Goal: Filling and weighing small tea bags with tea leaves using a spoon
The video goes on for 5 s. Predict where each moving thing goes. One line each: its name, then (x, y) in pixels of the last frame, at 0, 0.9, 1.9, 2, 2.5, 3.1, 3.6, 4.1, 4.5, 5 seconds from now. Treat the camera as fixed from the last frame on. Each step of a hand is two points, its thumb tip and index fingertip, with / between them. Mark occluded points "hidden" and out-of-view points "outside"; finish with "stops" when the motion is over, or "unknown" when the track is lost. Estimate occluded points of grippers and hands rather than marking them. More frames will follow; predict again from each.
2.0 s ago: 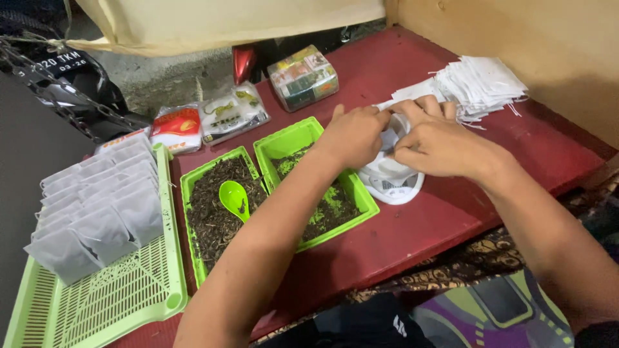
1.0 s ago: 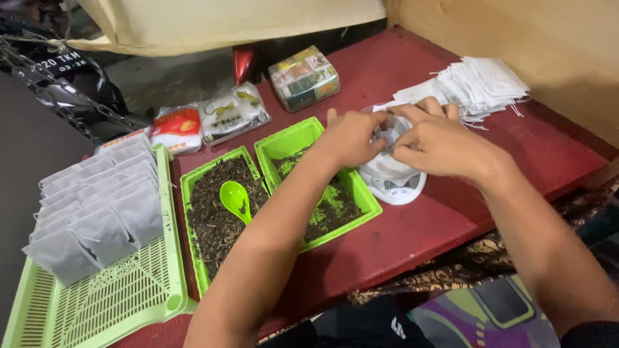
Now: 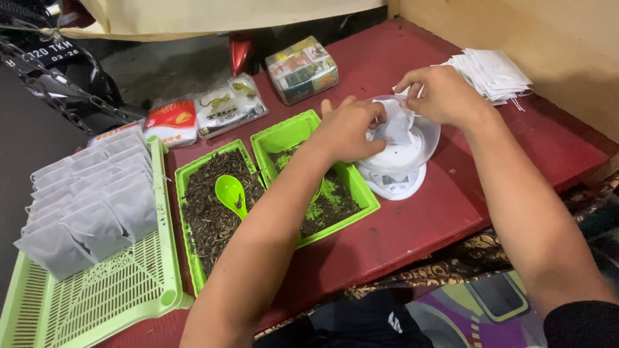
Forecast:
white drawstring tea bag with tea leaves: (395, 123) (396, 127) (393, 128) (394, 128) (396, 128) (388, 100) (387, 101) (388, 98) (389, 110) (386, 112)
left hand: (382, 146)/(381, 125) (387, 161)/(385, 106) (380, 191)/(383, 119) (385, 172)/(386, 115) (370, 118)/(379, 117) (380, 87)/(367, 91) (380, 93)/(365, 94) (374, 83)/(365, 88) (372, 96)/(374, 96) (362, 93)/(364, 82)
right hand: (408, 104)/(397, 94) (399, 105)/(397, 97) (411, 110)/(404, 108) (415, 109)/(407, 106) (413, 124)/(408, 119) (405, 85)/(399, 81) (401, 90)/(403, 57) (403, 79)/(409, 57) (404, 87)/(399, 77) (413, 91)/(403, 77)

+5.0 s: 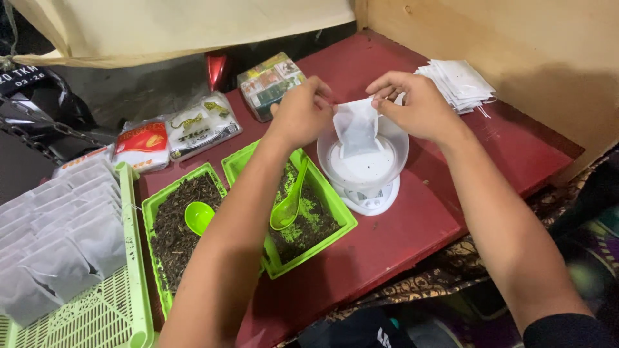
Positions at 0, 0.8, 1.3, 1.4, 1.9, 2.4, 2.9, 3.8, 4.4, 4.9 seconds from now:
white drawstring tea bag with tea leaves: (356, 128) (350, 139) (359, 128) (359, 128) (361, 128) (307, 117) (173, 157) (196, 147) (192, 141) (182, 141)
left hand: (330, 110)/(332, 98) (345, 130)/(345, 126) (345, 112)/(343, 107) (345, 112)/(341, 104) (338, 111)/(341, 109) (259, 112)/(264, 111) (185, 200)/(187, 172) (192, 183)/(194, 185) (201, 180)/(198, 185) (194, 175)/(197, 182)
right hand: (380, 105)/(369, 92) (352, 121)/(349, 119) (379, 110)/(379, 99) (377, 113)/(375, 99) (379, 112)/(378, 102) (318, 86)/(327, 84) (196, 132)/(214, 136) (216, 169)/(209, 150) (217, 173)/(213, 158) (218, 172)/(221, 175)

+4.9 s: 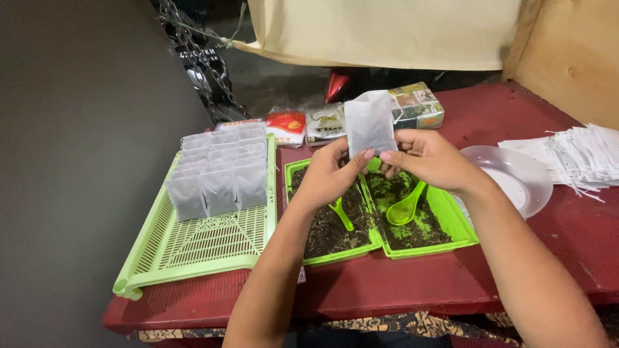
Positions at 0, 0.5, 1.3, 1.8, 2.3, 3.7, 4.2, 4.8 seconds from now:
white drawstring tea bag with tea leaves: (370, 125) (370, 133) (375, 138) (376, 132) (378, 130) (379, 138) (383, 146) (381, 152)
right hand: (382, 156)/(382, 159) (381, 158)/(374, 144) (380, 152)/(376, 133) (379, 158)/(373, 147) (381, 156)/(379, 149) (380, 150)/(377, 139) (382, 148)/(379, 134) (379, 150)/(376, 139)

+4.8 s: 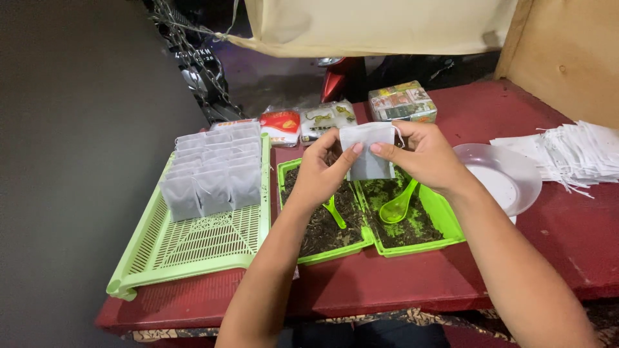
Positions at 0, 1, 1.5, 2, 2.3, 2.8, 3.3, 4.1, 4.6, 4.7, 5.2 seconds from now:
white drawstring tea bag with tea leaves: (368, 151) (368, 163) (371, 164) (361, 169) (380, 181) (380, 181) (390, 187) (386, 184) (380, 181) (381, 177) (386, 177)
left hand: (363, 143)/(359, 146) (362, 148)/(359, 146) (361, 147)/(359, 144) (360, 147)/(360, 145) (361, 148)/(360, 147) (362, 152)/(362, 152) (363, 155)/(363, 155) (370, 177)/(372, 175) (353, 168)/(351, 164) (339, 165)/(332, 157) (338, 155)/(332, 157)
right hand: (371, 149)/(368, 138) (370, 150)/(370, 147) (370, 151)/(368, 142) (370, 151)/(369, 142) (375, 152)/(374, 146) (402, 156)/(403, 155) (418, 195)/(407, 167) (414, 185)/(405, 171) (398, 176)/(398, 176) (393, 176)/(395, 173) (385, 176)/(389, 174)

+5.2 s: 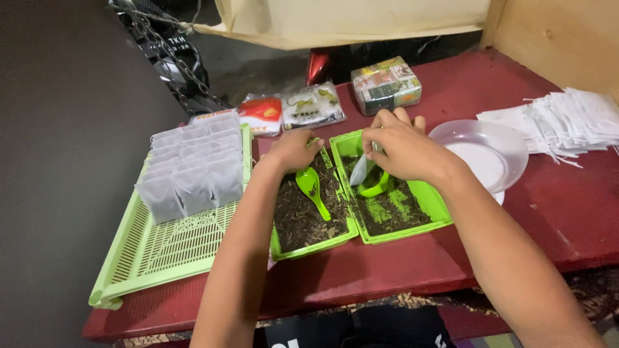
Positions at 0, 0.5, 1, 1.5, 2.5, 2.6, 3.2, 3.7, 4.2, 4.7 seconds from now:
white drawstring tea bag with tea leaves: (364, 167) (364, 169) (357, 170) (312, 140) (310, 136) (308, 134) (300, 152) (294, 167) (296, 158) (306, 144)
left hand: (321, 141)/(316, 143) (331, 143)/(328, 138) (353, 169)/(349, 159) (334, 141)/(328, 132) (335, 153)/(326, 150) (333, 150)/(323, 148) (341, 151)/(335, 140) (343, 149)/(336, 140) (342, 147)/(334, 132) (339, 149)/(330, 147)
right hand: (371, 160)/(374, 157) (368, 152)/(369, 151) (356, 150)/(361, 147) (344, 151)/(343, 139) (344, 157)/(339, 134) (349, 154)/(345, 140) (345, 145)/(343, 135) (348, 141)/(350, 137) (343, 154)/(337, 139) (344, 157)/(338, 133)

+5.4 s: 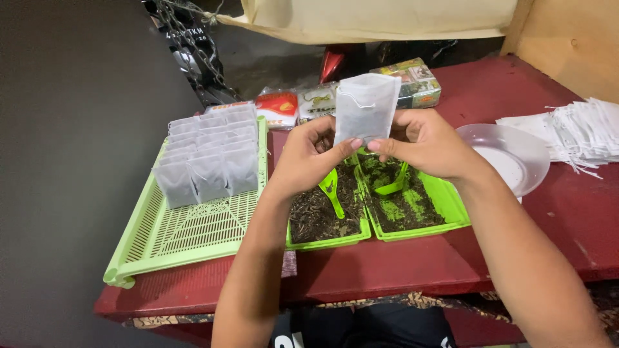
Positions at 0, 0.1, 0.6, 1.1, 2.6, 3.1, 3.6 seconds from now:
white drawstring tea bag with tea leaves: (366, 110) (366, 106) (359, 103) (350, 108) (370, 134) stops
left hand: (362, 142)/(349, 144) (362, 140)/(347, 142) (370, 157)/(360, 128) (359, 143)/(361, 133) (364, 147)/(361, 126) (362, 147)/(355, 132) (362, 149)/(355, 136)
right hand: (371, 148)/(366, 132) (372, 143)/(367, 131) (368, 139)/(392, 131) (370, 142)/(375, 140) (367, 143)/(373, 128) (371, 148)/(373, 128) (375, 144)/(380, 131)

